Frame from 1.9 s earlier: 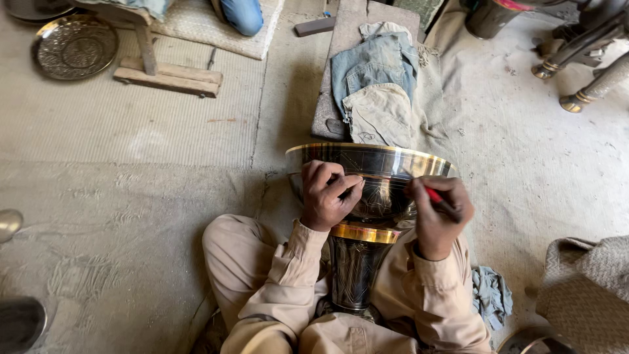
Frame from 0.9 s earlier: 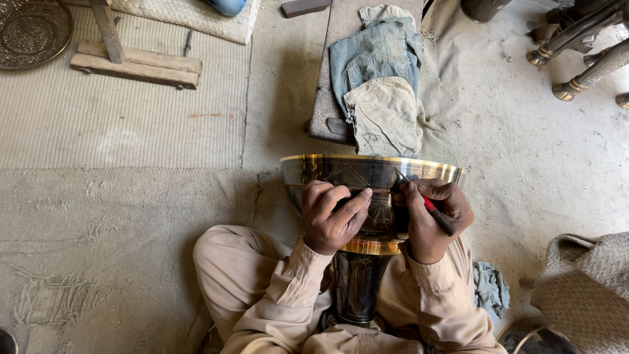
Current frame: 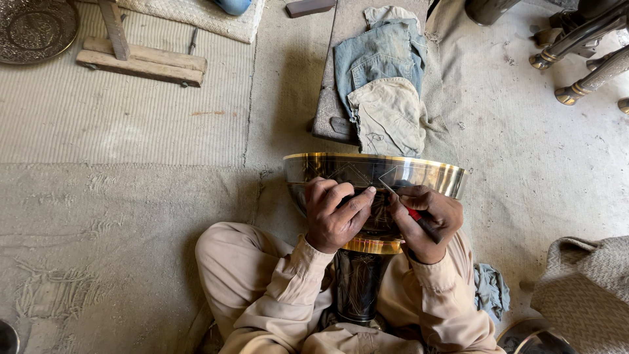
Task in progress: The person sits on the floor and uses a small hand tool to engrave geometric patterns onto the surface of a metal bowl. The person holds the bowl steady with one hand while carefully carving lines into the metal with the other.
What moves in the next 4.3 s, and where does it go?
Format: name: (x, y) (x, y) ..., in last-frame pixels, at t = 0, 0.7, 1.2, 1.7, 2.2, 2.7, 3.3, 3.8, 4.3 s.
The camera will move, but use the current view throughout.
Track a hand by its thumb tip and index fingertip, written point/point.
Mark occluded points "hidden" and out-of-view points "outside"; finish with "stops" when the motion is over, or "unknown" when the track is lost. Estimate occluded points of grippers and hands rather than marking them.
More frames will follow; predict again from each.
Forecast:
red-handled engraving tool: (412, 212) (445, 196) (446, 182) (445, 177) (450, 181) (458, 189) (464, 197) (446, 182) (446, 177)
right hand: (392, 197)/(402, 206) (426, 188)/(432, 183) (422, 176)/(429, 169) (422, 173)/(429, 165) (428, 176)/(434, 171) (436, 184)/(441, 180) (442, 191)/(447, 188) (423, 178)/(431, 172) (422, 175)/(431, 168)

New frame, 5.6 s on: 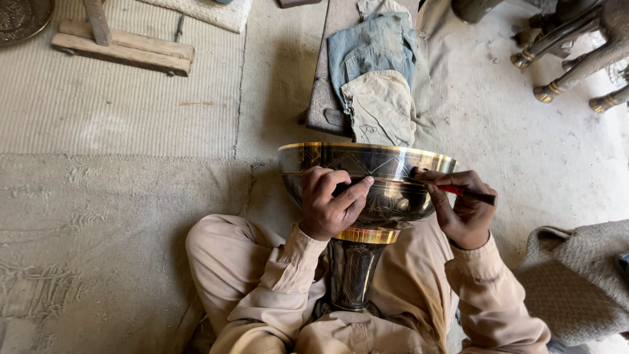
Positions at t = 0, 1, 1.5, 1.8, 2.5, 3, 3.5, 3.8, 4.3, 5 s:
black and gold metal pedestal bowl: (363, 201) (363, 202) (363, 201) (363, 202) (364, 199) (360, 200) (347, 193) (352, 194) stops
red-handled engraving tool: (453, 189) (421, 198) (418, 203) (414, 203) (404, 208) (431, 211) (398, 198) (401, 193) (395, 176) (389, 186)
left hand: (364, 187)/(371, 178) (360, 191)/(370, 180) (361, 191)/(370, 180) (361, 191)/(370, 180) (359, 188)/(369, 177) (330, 183)/(343, 173) (310, 179)/(309, 166) (341, 180)/(351, 166) (336, 183)/(347, 170) (335, 187)/(350, 172)
right hand: (432, 184)/(439, 181) (412, 179)/(415, 186) (403, 183)/(407, 190) (399, 184)/(406, 194) (389, 189)/(398, 199) (421, 191)/(427, 202) (384, 183)/(391, 187) (386, 179)/(395, 182) (384, 160)/(391, 169) (374, 171)/(380, 178)

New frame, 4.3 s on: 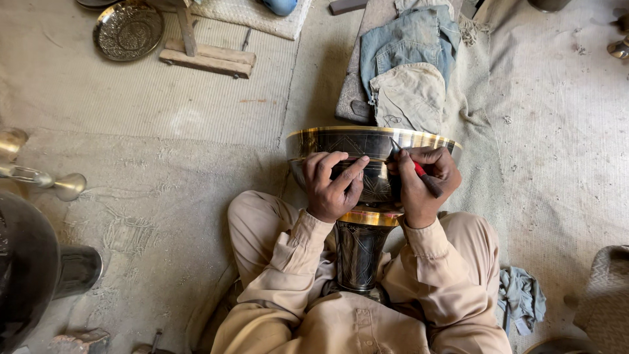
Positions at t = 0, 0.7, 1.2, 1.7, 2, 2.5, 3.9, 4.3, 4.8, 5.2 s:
red-handled engraving tool: (417, 168) (408, 177) (399, 183) (438, 166) (437, 155) (435, 145) (450, 154) (452, 162) (456, 166) (430, 177)
right hand: (406, 151)/(413, 161) (393, 161)/(400, 168) (383, 170)/(395, 179) (421, 156)/(428, 153) (415, 150)/(419, 145) (413, 144)/(419, 139) (426, 153)/(430, 148) (432, 159)/(436, 156) (435, 163)/(441, 161) (411, 169)/(420, 170)

